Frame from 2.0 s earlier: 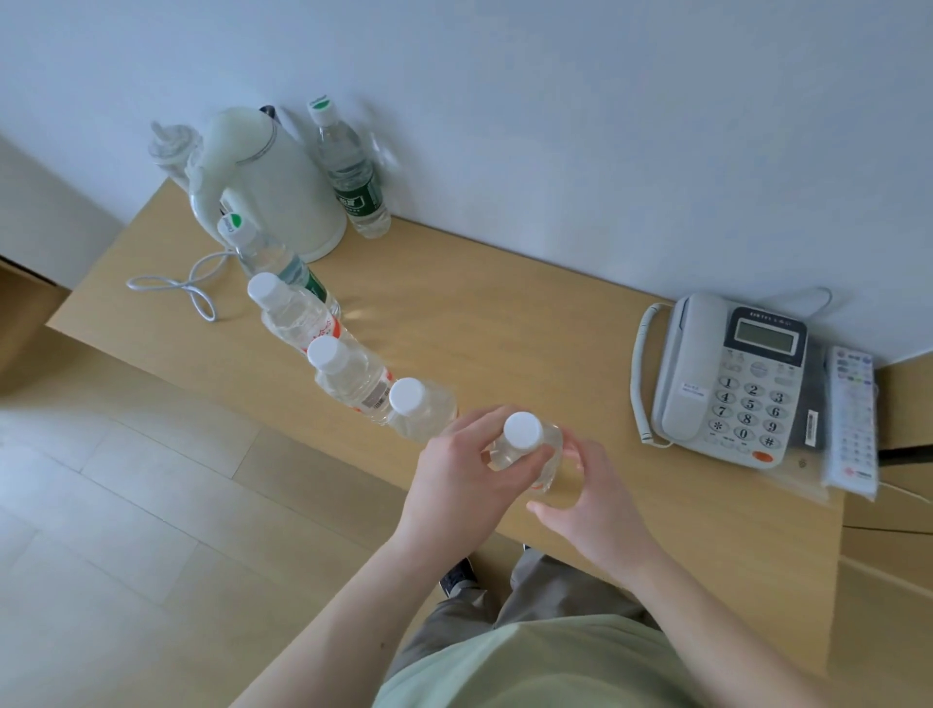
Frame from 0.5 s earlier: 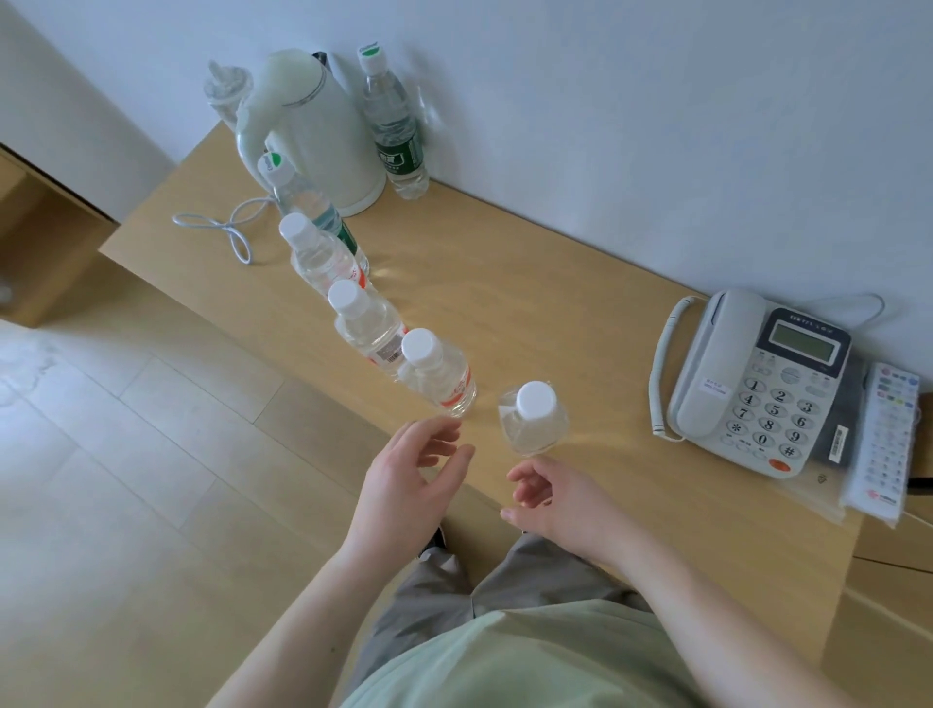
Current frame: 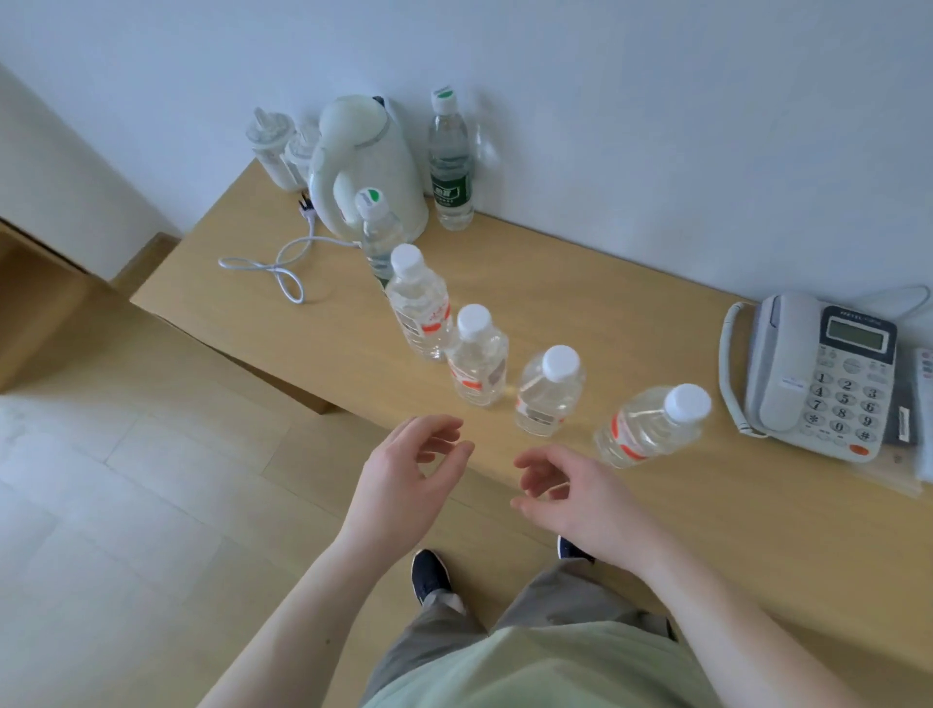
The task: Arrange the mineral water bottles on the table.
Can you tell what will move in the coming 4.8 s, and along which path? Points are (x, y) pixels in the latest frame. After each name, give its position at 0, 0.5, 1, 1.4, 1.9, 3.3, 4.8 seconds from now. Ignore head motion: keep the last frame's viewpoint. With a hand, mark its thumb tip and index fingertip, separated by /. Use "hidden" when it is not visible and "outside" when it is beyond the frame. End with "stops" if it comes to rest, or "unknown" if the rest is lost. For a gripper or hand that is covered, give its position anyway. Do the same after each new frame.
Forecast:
green-label water bottle: (383, 242) (383, 242) (383, 242) (383, 242) (392, 250) (506, 175) (499, 178)
left hand: (467, 447)/(467, 427) (403, 410)/(407, 392) (395, 307)/(398, 294) (364, 221)/(363, 203) (403, 233)/(399, 209) (525, 142)/(514, 140) (442, 229)/(449, 227)
right hand: (511, 501)/(513, 465) (413, 452)/(421, 421) (386, 342)/(393, 305) (409, 261)/(418, 228) (419, 239)/(431, 214) (443, 262)/(456, 233) (402, 281)/(399, 258)

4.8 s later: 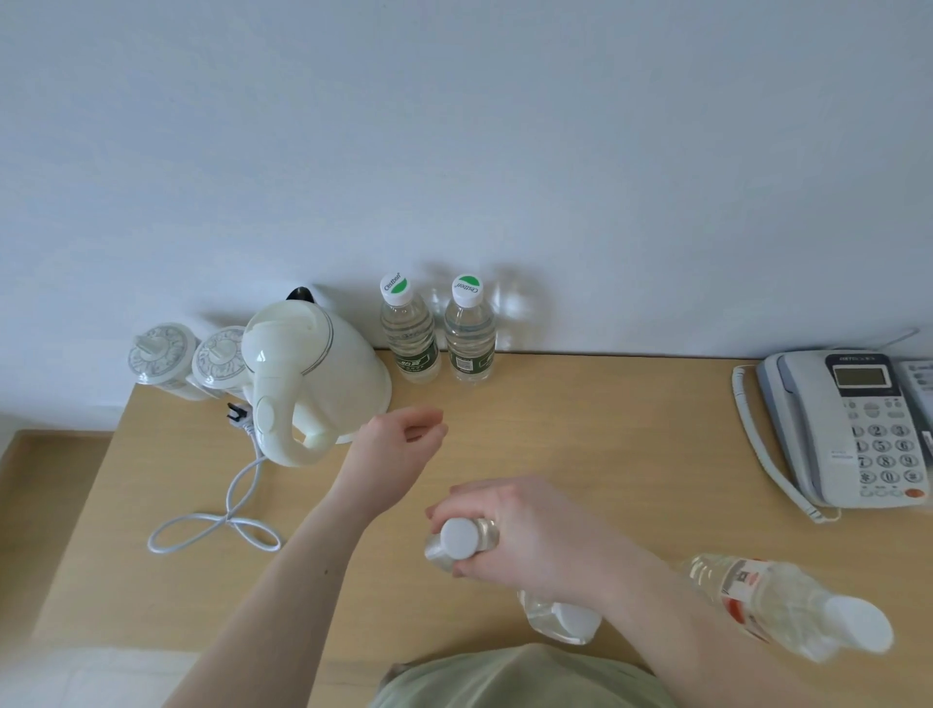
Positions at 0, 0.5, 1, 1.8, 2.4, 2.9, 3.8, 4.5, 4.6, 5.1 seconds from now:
red-label water bottle: (459, 543) (480, 516) (515, 464) (550, 370) (537, 340) (534, 335) (525, 327) stops
red-label water bottle: (561, 615) (561, 615) (561, 615) (561, 615) (561, 615) (561, 615) (561, 615) (566, 601) (569, 600) (573, 567)
left hand: (440, 428)/(441, 415) (472, 425)/(474, 412) (496, 419)/(498, 401) (503, 371)/(509, 358) (507, 366)/(520, 355) (508, 381)/(515, 368) (544, 468)/(547, 446) (597, 651)/(615, 586) (602, 646)/(620, 590) (613, 607)/(625, 555)
right hand: (450, 568)/(430, 530) (471, 538)/(454, 499) (516, 483)/(498, 446) (553, 368)/(545, 335) (540, 334)/(535, 300) (532, 333)/(539, 277) (584, 489)/(579, 428) (634, 579)/(611, 511) (638, 579)/(612, 515) (647, 559)/(624, 499)

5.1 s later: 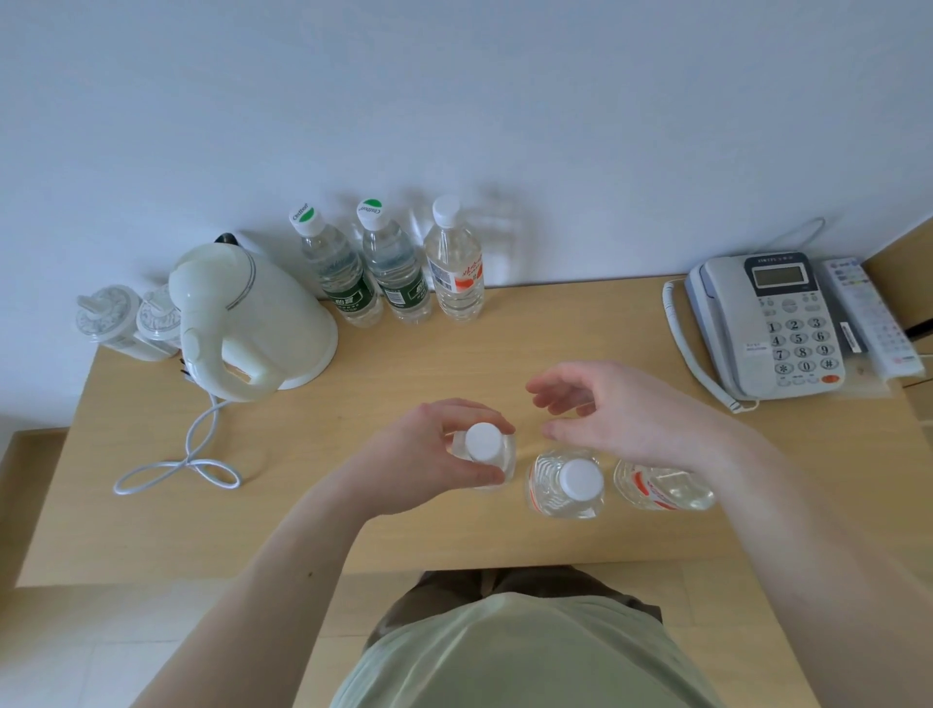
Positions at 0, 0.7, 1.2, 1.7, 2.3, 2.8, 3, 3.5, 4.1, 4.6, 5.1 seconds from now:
red-label water bottle: (481, 453) (505, 361) (515, 306) (519, 281) (522, 269) (514, 266) (506, 259) stops
red-label water bottle: (567, 485) (567, 485) (567, 485) (567, 485) (567, 485) (567, 485) (567, 485) (567, 485) (567, 485) (567, 480) (565, 453)
left hand: (506, 475)/(518, 431) (521, 355)/(530, 321) (534, 284)/(536, 252) (541, 251)/(537, 225) (529, 228)/(528, 197) (530, 239)/(520, 190) (529, 265)/(521, 225) (553, 357)/(552, 323) (588, 534)/(594, 438) (593, 508)/(601, 465) (588, 469)/(598, 424)
right hand: (535, 430)/(520, 385) (547, 354)/(539, 317) (554, 321)/(547, 291) (559, 306)/(554, 279) (555, 298)/(551, 272) (562, 331)/(555, 298) (567, 347)/(559, 308) (585, 397)/(571, 359) (603, 454)/(585, 416) (629, 461)/(610, 427) (631, 431)/(613, 394)

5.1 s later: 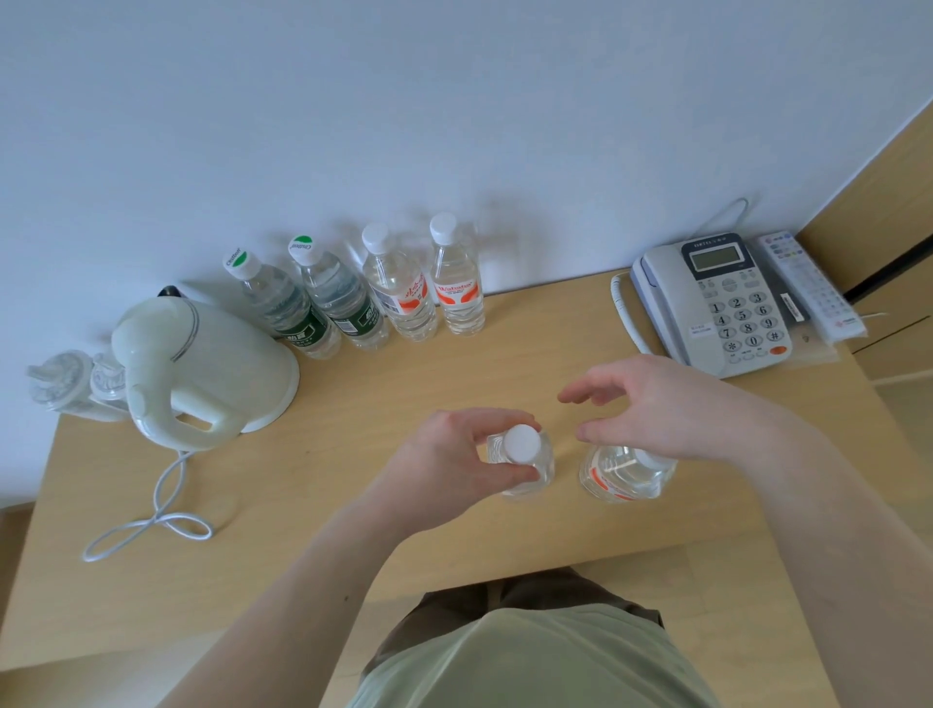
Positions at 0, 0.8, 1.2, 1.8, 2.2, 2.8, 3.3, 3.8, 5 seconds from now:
red-label water bottle: (520, 458) (518, 340) (520, 297) (520, 260) (523, 246) (510, 256) stops
red-label water bottle: (628, 470) (628, 470) (628, 470) (628, 470) (628, 470) (628, 470) (628, 470) (629, 464) (591, 367)
left hand: (534, 473)/(540, 427) (530, 331)/(528, 300) (526, 285)/(525, 259) (520, 245)/(520, 224) (508, 236)/(523, 198) (512, 273)/(522, 248) (557, 380)/(568, 357) (558, 416)/(571, 395) (519, 353)/(526, 332)
right hand: (570, 429)/(551, 395) (558, 338)/(553, 315) (550, 304)/(548, 282) (553, 272)/(546, 259) (552, 274)/(545, 259) (567, 329)/(553, 311) (634, 403)/(606, 385) (617, 479)/(612, 431) (589, 365)/(574, 331)

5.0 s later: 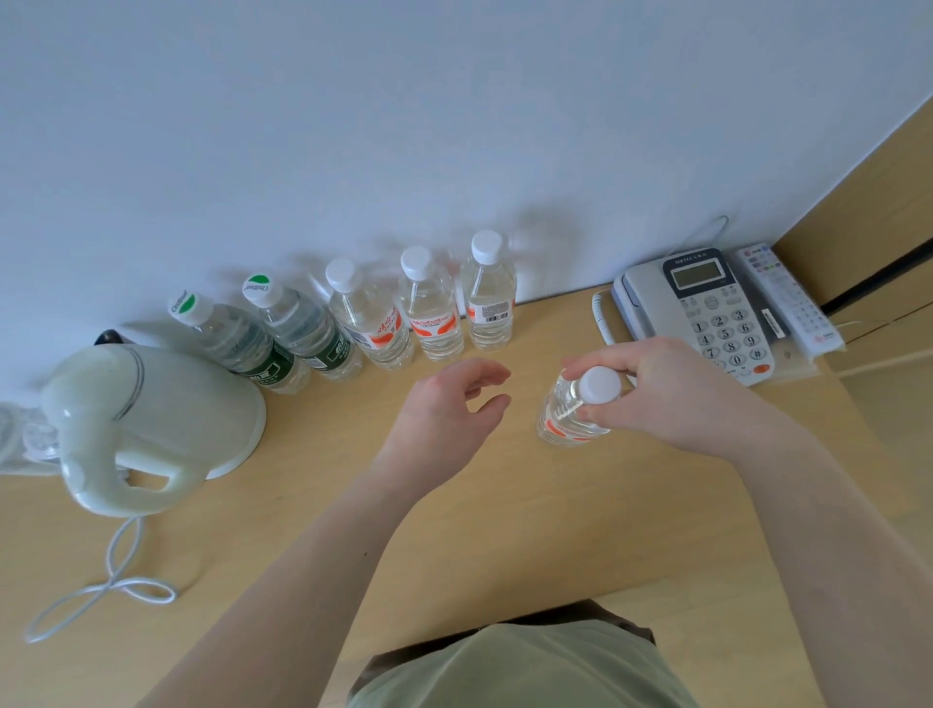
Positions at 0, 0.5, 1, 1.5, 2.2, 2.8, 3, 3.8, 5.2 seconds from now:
red-label water bottle: (579, 406) (567, 351) (558, 305) (539, 273) (536, 264) (522, 266) stops
left hand: (503, 398)/(510, 373) (497, 366)/(502, 343) (511, 329)/(515, 307) (496, 341)/(499, 319) (470, 354)/(473, 329) (402, 364)/(404, 335) (373, 368)/(375, 341) (242, 306)/(248, 283) (259, 297)/(278, 275)
right hand: (579, 414)/(561, 376) (565, 349)/(549, 319) (559, 302)/(537, 271) (541, 269)/(517, 242) (536, 250)/(519, 210) (430, 281)/(408, 262) (393, 298)/(373, 281) (318, 317)/(300, 287) (298, 306)/(289, 278)

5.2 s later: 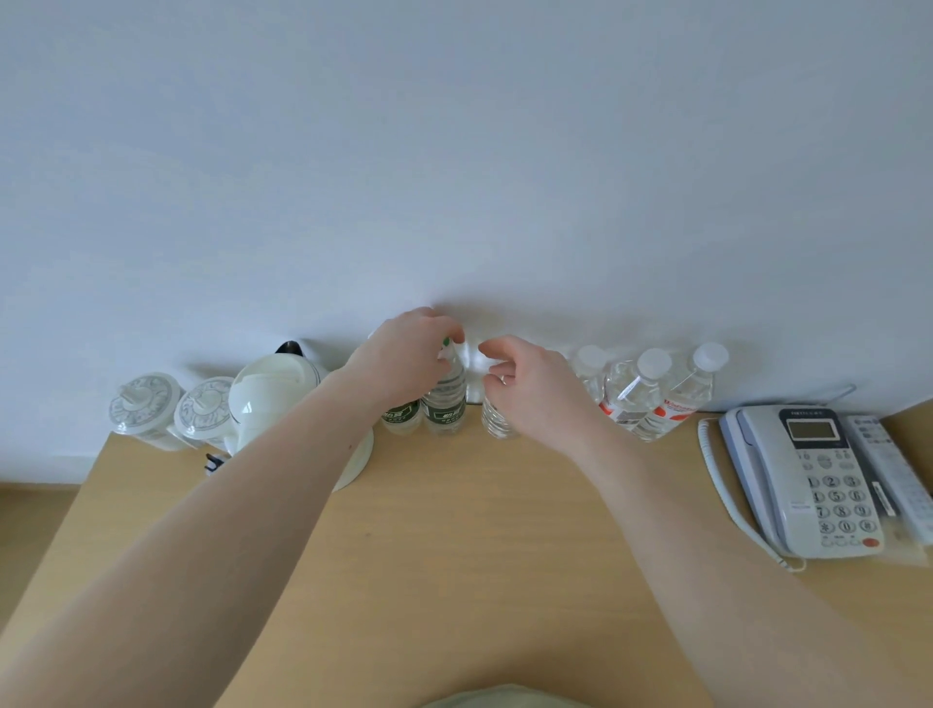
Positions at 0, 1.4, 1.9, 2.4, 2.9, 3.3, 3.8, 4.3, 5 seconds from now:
green-label water bottle: (445, 387) (445, 390) (473, 403) stops
left hand: (442, 351)/(458, 335) (439, 352)/(460, 338) (519, 360)/(527, 327) (519, 357)/(533, 334) (514, 362)/(528, 335) (504, 359)/(523, 338) (497, 351)/(519, 329) (505, 355)/(519, 333) (569, 369)/(582, 339)
right hand: (490, 373)/(479, 344) (497, 394)/(488, 369) (551, 391)/(533, 376) (560, 390)/(543, 373) (557, 393)/(542, 373) (561, 398)/(546, 376) (559, 399)/(544, 378) (564, 393)/(549, 372) (624, 384)/(613, 373)

